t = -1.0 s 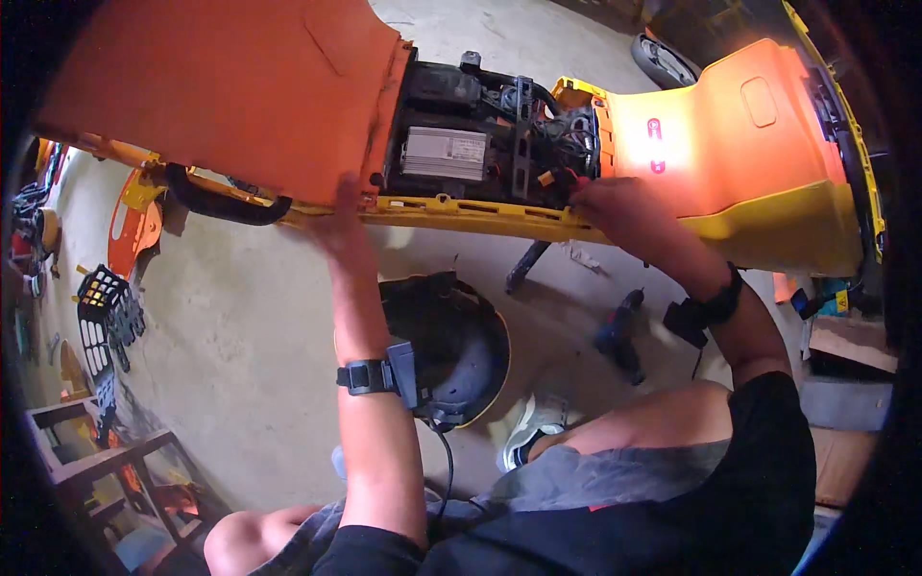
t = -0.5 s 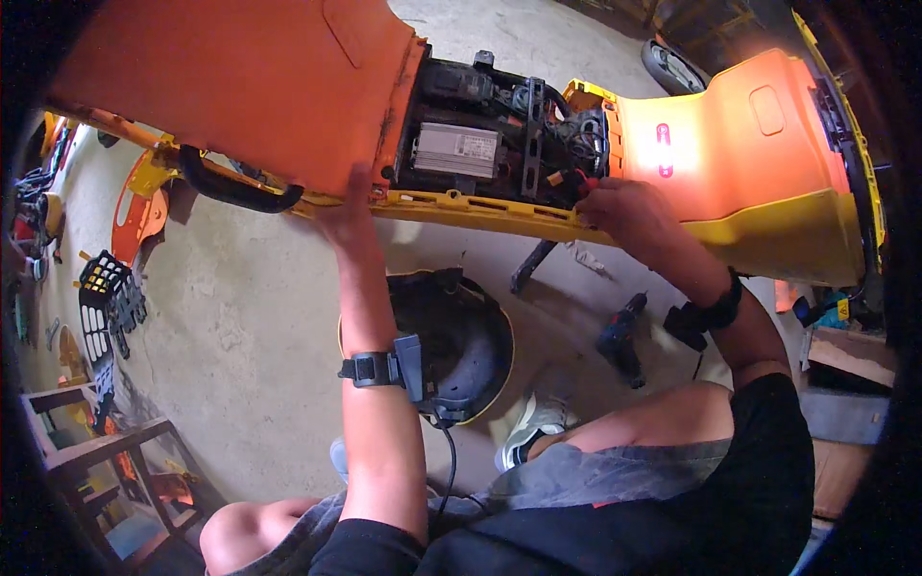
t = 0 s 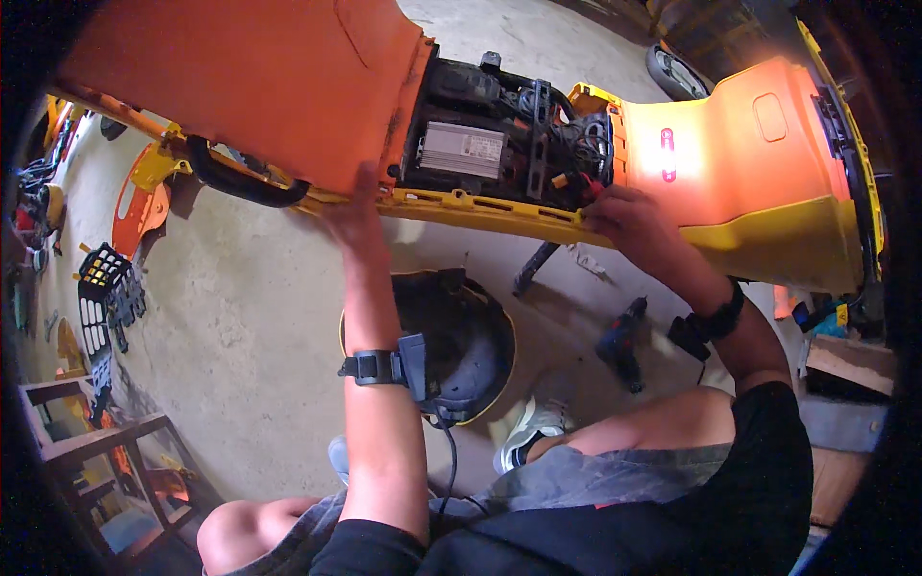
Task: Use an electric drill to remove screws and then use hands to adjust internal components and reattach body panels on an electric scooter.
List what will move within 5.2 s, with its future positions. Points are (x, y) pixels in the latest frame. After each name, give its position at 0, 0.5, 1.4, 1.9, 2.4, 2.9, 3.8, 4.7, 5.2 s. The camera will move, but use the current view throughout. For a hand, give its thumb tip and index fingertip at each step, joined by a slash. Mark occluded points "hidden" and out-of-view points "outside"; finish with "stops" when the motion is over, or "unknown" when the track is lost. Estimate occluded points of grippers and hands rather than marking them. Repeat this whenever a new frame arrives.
left hand: (365, 166)/(347, 161) (362, 163)/(322, 155) (360, 164)/(321, 155) (360, 163)/(318, 154) (359, 163)/(309, 155) (366, 161)/(321, 151) (364, 161)/(319, 151) (329, 192)/(325, 178) (341, 198)/(353, 178)
right hand: (597, 223)/(593, 215) (594, 200)/(598, 200) (584, 209)/(590, 210) (590, 211)/(590, 207) (593, 221)/(590, 210) (595, 217)/(592, 211) (591, 229)/(584, 209) (587, 238)/(580, 203) (584, 235)/(579, 203)

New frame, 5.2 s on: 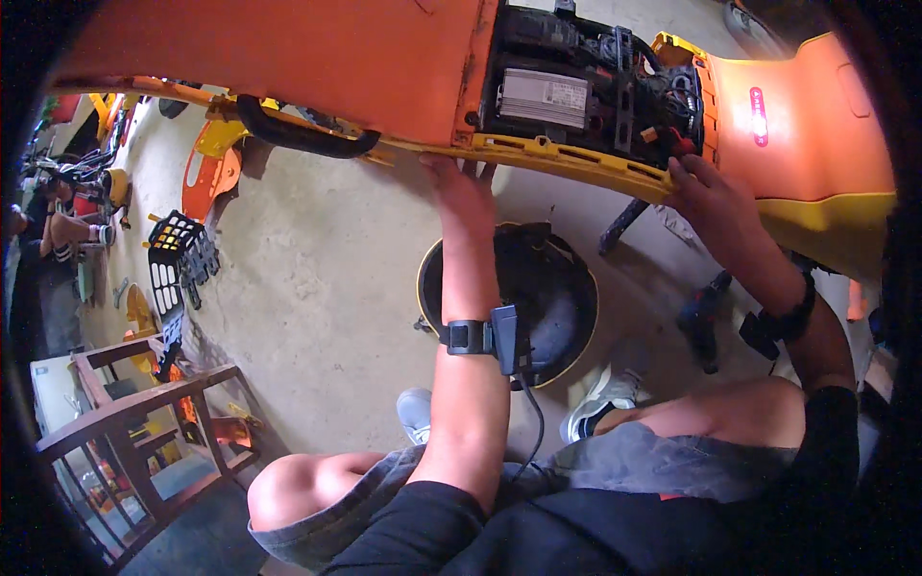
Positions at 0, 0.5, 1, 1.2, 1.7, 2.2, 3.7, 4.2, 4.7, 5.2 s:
left hand: (421, 148)/(434, 129) (427, 142)/(447, 127) (462, 139)/(445, 130) (503, 119)/(449, 114) (513, 131)/(454, 128) (508, 116)/(436, 140) (509, 128)/(462, 132) (510, 133)/(458, 131) (515, 127)/(470, 147) (535, 134)/(465, 145)
right hand: (676, 197)/(672, 162) (679, 201)/(676, 162) (676, 203)/(675, 160) (675, 205)/(675, 163) (672, 207)/(675, 165) (671, 206)/(673, 162) (571, 317)/(564, 312) (509, 304)/(503, 295) (547, 322)/(529, 317) (557, 171)/(541, 155)

